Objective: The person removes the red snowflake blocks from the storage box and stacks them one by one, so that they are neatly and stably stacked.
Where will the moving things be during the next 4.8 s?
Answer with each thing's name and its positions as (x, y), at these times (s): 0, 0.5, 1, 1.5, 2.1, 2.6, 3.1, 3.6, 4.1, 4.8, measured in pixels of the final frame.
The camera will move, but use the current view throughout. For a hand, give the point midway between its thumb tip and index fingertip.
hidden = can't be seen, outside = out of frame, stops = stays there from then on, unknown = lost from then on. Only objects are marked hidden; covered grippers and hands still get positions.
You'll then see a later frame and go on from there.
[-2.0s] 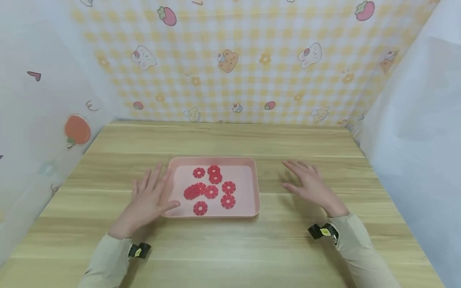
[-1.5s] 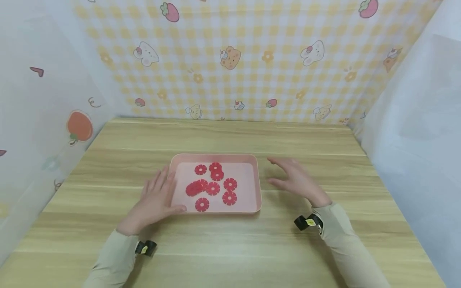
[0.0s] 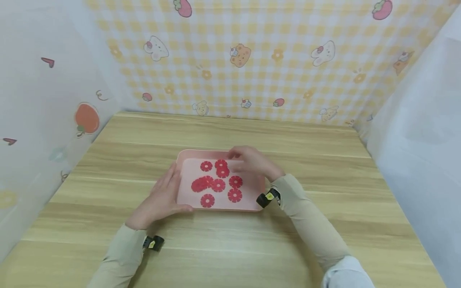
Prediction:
red snowflake block: (223, 172) (223, 172) (222, 171) (223, 170) (230, 163) (255, 157) (276, 165) (278, 171) stops
right hand: (226, 164) (217, 173) (215, 175) (215, 174) (223, 168) (249, 160) (270, 166) (273, 171) (274, 171) (267, 161)

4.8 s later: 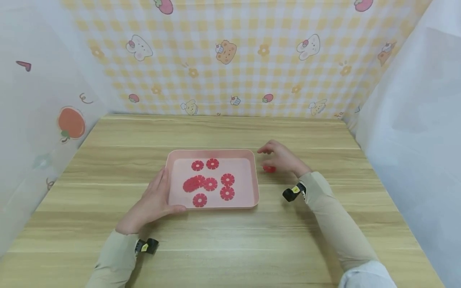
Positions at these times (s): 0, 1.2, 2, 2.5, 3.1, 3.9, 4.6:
red snowflake block: (189, 186) (189, 186) (189, 186) (188, 185) (190, 182) (201, 175) (211, 170)
red snowflake block: (193, 183) (193, 183) (193, 183) (193, 183) (196, 181) (199, 179) (204, 178)
right hand: (257, 158) (208, 165) (185, 186) (182, 189) (184, 186) (195, 182) (206, 174)

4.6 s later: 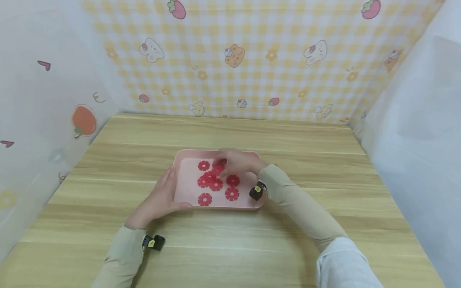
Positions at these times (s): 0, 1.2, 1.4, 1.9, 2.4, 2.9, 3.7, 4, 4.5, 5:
red snowflake block: (218, 170) (270, 164) (274, 166) stops
right hand: (213, 173) (266, 166) (270, 167) (273, 169) (272, 168) (267, 159) (228, 157) (215, 168) (205, 178) (203, 180)

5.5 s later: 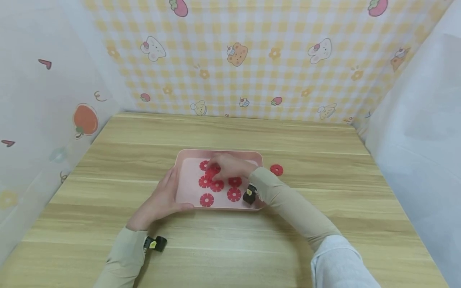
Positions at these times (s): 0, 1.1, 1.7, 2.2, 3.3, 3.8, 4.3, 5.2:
red snowflake block: (212, 173) (244, 159) (272, 162) (278, 167) stops
right hand: (206, 177) (239, 161) (267, 163) (273, 169) (255, 158) (231, 158) (210, 172) (198, 186)

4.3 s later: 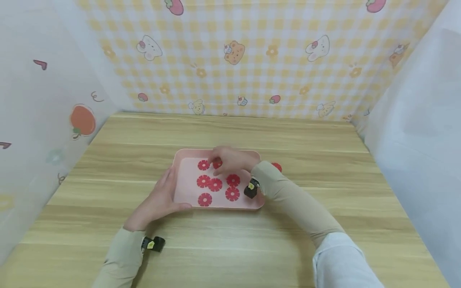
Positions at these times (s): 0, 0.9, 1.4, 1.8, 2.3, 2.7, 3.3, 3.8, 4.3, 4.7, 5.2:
red snowflake block: (203, 181) (203, 181) (204, 176) (211, 166) (227, 160) (247, 154) (269, 159) (275, 165) (276, 166) stops
right hand: (208, 172) (196, 186) (197, 181) (204, 172) (220, 162) (240, 156) (264, 160) (271, 167) (271, 167) (267, 162) (248, 157)

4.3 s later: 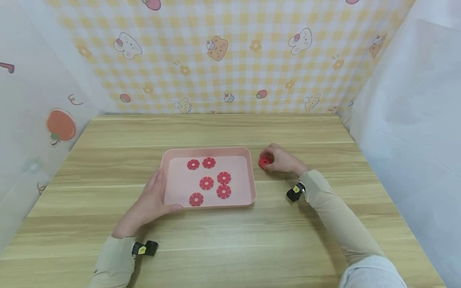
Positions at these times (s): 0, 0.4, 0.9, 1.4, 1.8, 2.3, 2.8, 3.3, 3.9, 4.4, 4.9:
red snowflake block: (207, 183) (207, 183) (207, 183) (207, 183) (207, 183) (205, 183) (205, 180) (218, 164) (247, 157) (261, 159) (264, 162)
right hand: (260, 163) (256, 159) (237, 154) (207, 166) (200, 183) (199, 188) (201, 184) (213, 167) (243, 159) (258, 160) (262, 163)

